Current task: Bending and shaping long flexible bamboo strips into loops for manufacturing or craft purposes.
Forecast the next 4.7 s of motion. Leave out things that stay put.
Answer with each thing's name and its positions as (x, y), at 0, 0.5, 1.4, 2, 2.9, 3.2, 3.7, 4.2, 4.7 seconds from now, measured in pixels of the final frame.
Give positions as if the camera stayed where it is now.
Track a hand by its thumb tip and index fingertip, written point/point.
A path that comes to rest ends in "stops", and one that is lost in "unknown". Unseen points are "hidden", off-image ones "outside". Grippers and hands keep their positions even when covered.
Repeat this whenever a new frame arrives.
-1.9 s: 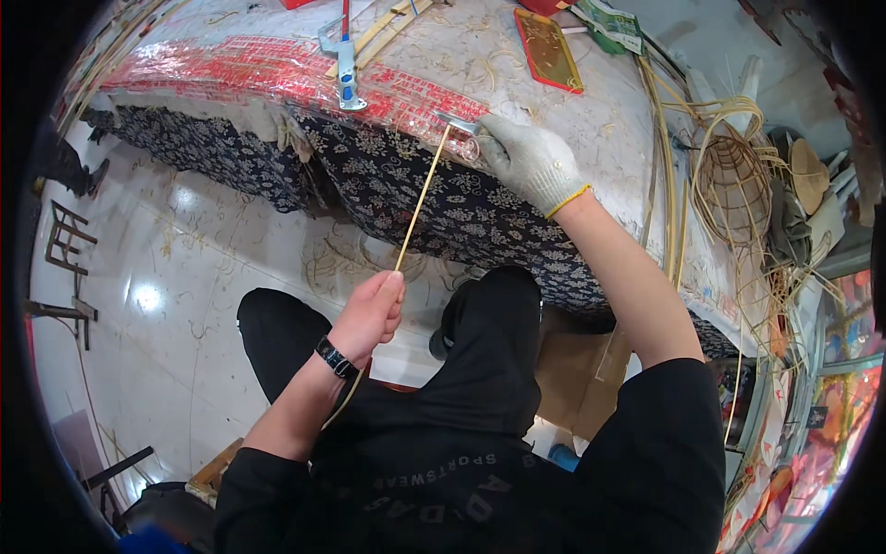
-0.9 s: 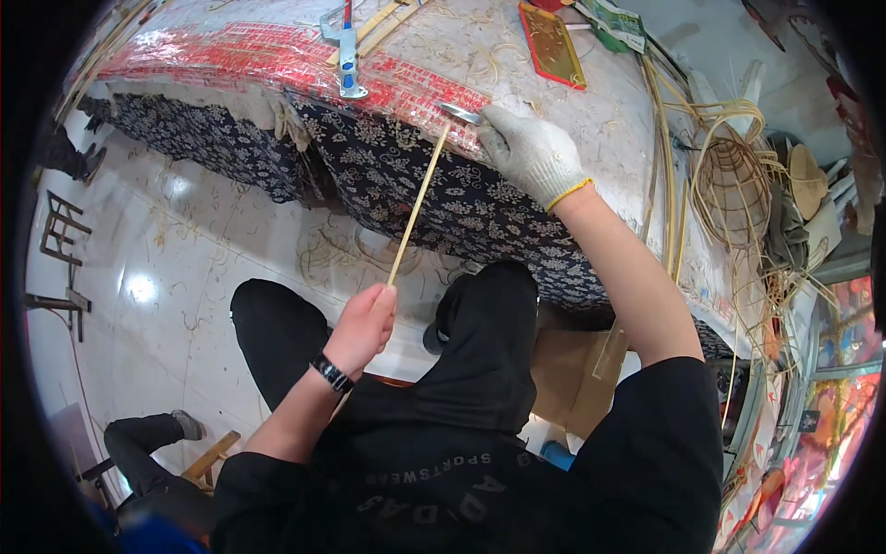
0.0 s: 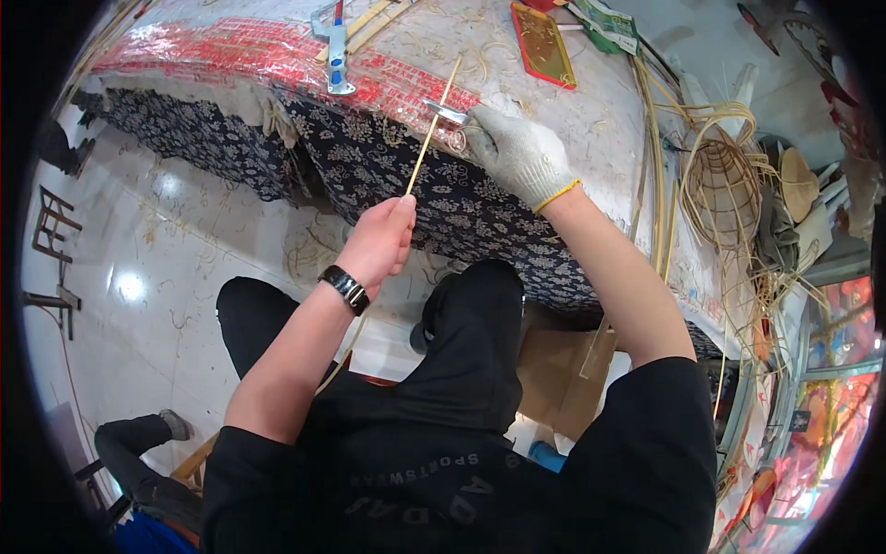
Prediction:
long bamboo strip with a hooked end: (408, 195) (385, 244) (398, 190) (398, 197) (204, 248) (264, 185) (274, 152) outside (470, 2)
small knife with a steel blade: (457, 116) (457, 116) (456, 116) (461, 118) (415, 105) (394, 100) (466, 168) (512, 134) (514, 174)
left hand: (412, 197)/(408, 225) (386, 249)/(383, 276) (424, 158)/(429, 170) (401, 203)/(404, 220) (198, 328)/(220, 338) (224, 279)/(235, 298) (250, 150)/(230, 153) (295, 174)/(316, 168) (328, 160)/(395, 119)
right hand: (476, 134)/(477, 125) (474, 132)/(477, 121) (474, 132)/(477, 123) (476, 136)/(480, 124) (423, 229)/(421, 220) (419, 137)/(411, 117) (495, 203)/(500, 179) (508, 164)/(517, 153) (495, 193)/(508, 177)

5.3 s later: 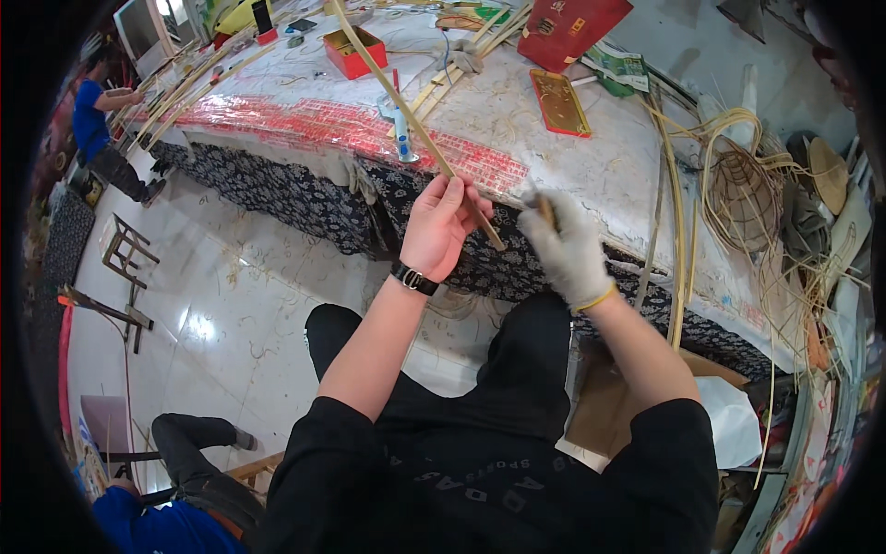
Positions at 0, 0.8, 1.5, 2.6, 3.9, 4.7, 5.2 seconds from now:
long bamboo strip with a hooked end: (414, 122) (502, 177) (525, 165) (520, 104) (474, 206) (481, 212) (482, 222)
small knife with a steel blade: (541, 204) (510, 138) (548, 106) (598, 100) (498, 169) (494, 176) (495, 176)
left hand: (455, 179)/(467, 177) (489, 218)/(510, 219) (494, 245)/(521, 246) (470, 296)/(477, 306) (468, 233)/(482, 248) (476, 238)/(483, 257) unknown
right hand: (526, 222)/(531, 203) (501, 166)/(498, 170) (530, 140)/(508, 145) (562, 129)/(534, 120) (517, 181)/(520, 172) (508, 185)/(520, 184) (507, 186)/(518, 185)

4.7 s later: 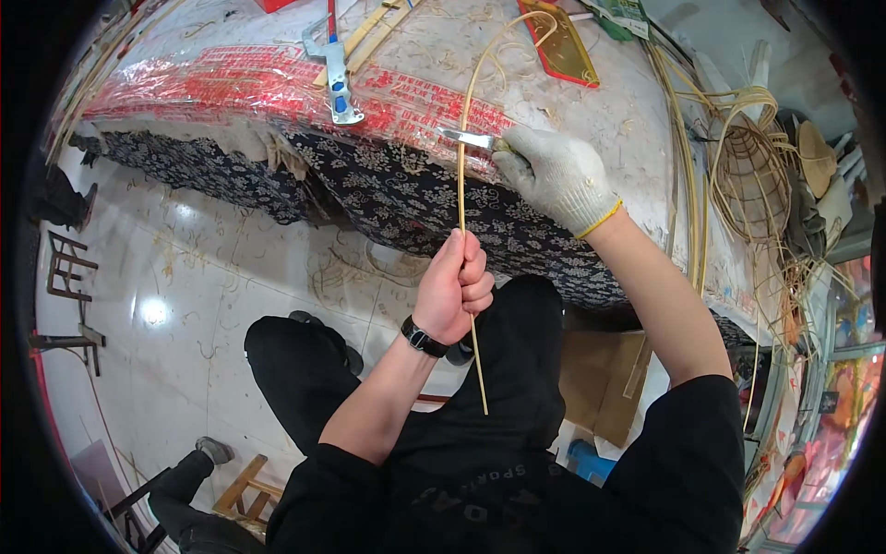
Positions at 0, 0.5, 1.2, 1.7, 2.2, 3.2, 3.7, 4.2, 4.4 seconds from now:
long bamboo strip with a hooked end: (461, 194) (462, 209) (462, 229) (449, 233) (443, 229) (442, 215) (442, 209) (413, 84) (281, 69)
small knife with a steel blade: (480, 141) (481, 141) (483, 135) (486, 127) (507, 114) (516, 82) (509, 66) outside hidden
right hand: (502, 156)/(518, 154) (500, 157)/(514, 154) (498, 153)/(512, 149) (501, 148)/(515, 142) (508, 133)/(524, 131) (517, 101)/(528, 102) (506, 78)/(514, 83) outside unknown

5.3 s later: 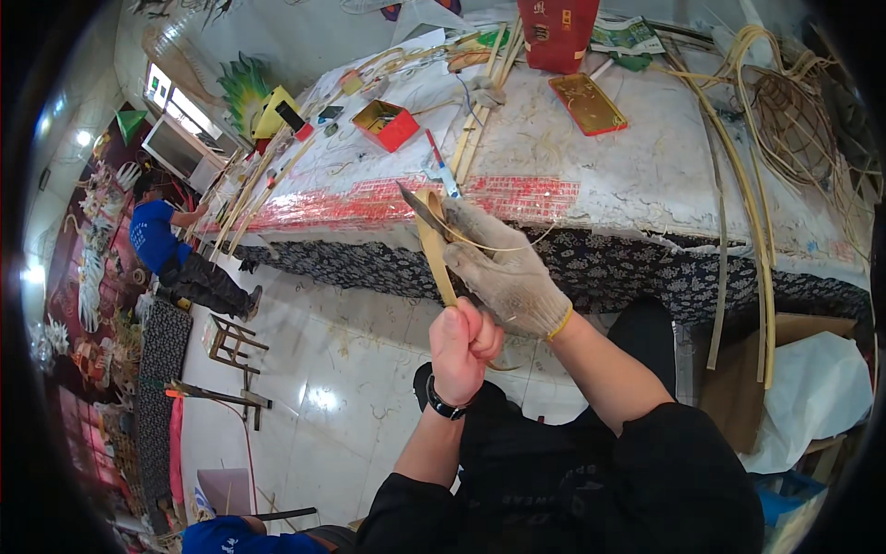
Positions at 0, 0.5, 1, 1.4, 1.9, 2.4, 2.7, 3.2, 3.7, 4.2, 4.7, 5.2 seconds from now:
long bamboo strip with a hooked end: (443, 281) (467, 296) (452, 305) (439, 291) (491, 270) (499, 267) (459, 192) (479, 154) (497, 202) (477, 136) (448, 298) (569, 287)
small knife with a steel blade: (429, 216) (461, 239) (474, 226) (552, 170) (523, 174) (563, 152) (587, 118) (579, 122) (591, 170) (585, 96) (537, 90) (515, 215)
left hand: (444, 306)/(470, 338) (468, 326)/(489, 356) (458, 333)/(481, 359) (437, 302)/(461, 332) (463, 280)/(519, 287) (493, 313)/(516, 294) (442, 241)/(448, 226) (433, 175)/(438, 164) (487, 207)/(484, 202) (449, 160)/(445, 162) (368, 251)/(390, 259) (522, 253)/(538, 259)
right hand: (445, 251)/(445, 204) (466, 270)/(456, 235) (492, 248)/(489, 239) (543, 201)/(529, 207) (513, 196)/(502, 206) (555, 166)/(541, 170) (578, 138)/(556, 129) (575, 164)/(570, 147) (605, 185)/(601, 183) (597, 124)/(592, 133) (560, 123)/(544, 114) (534, 208)/(536, 174)

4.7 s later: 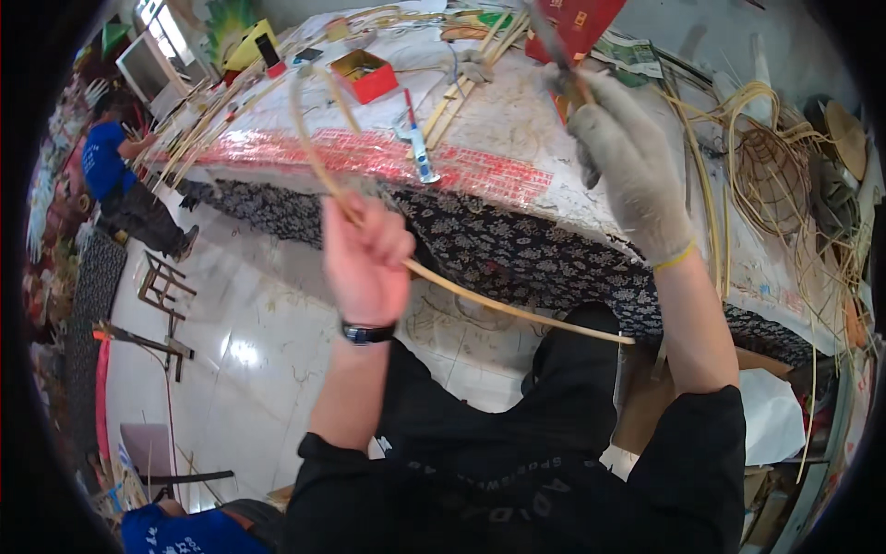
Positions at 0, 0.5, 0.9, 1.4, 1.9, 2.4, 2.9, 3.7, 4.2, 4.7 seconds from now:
long bamboo strip with a hooked end: (408, 263) (523, 276) (519, 265) (508, 241) (509, 250) stops
small knife with a steel blade: (565, 69) (484, 192) (483, 179) (474, 180) (479, 187) (478, 188) (476, 178) (476, 170) (474, 182) (478, 188)
left hand: (330, 196)/(353, 208) (481, 232)/(497, 242) (486, 225)/(498, 238) (492, 225)/(507, 237) (482, 217)/(495, 233) (483, 220)/(494, 238) stops
right hand: (581, 107)/(560, 95) (505, 189)/(515, 157) (503, 179)/(502, 159) (491, 185)/(490, 171) (499, 189)/(498, 165) (498, 191)/(493, 166) (488, 184)/(494, 174) (485, 181)/(489, 170) (485, 188)/(488, 172) (491, 193)/(491, 172)

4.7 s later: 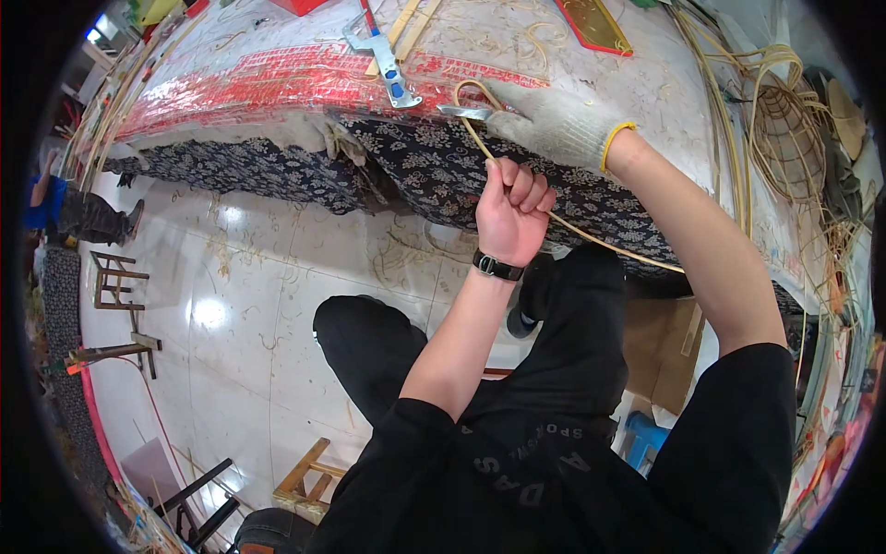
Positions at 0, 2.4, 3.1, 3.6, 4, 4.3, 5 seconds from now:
long bamboo strip with a hooked end: (526, 198) hidden (522, 205) (524, 204) (528, 204) (532, 206) (398, 249)
small knife with a steel blade: (473, 114) (479, 111) (480, 105) (475, 107) (479, 103) (484, 101) (377, 168)
right hand: (495, 121)/(490, 91) (500, 125)/(494, 101) (492, 118)/(492, 108) (494, 122)/(494, 125) (497, 122)/(494, 123) (498, 115)/(494, 114) (418, 224)/(404, 175)

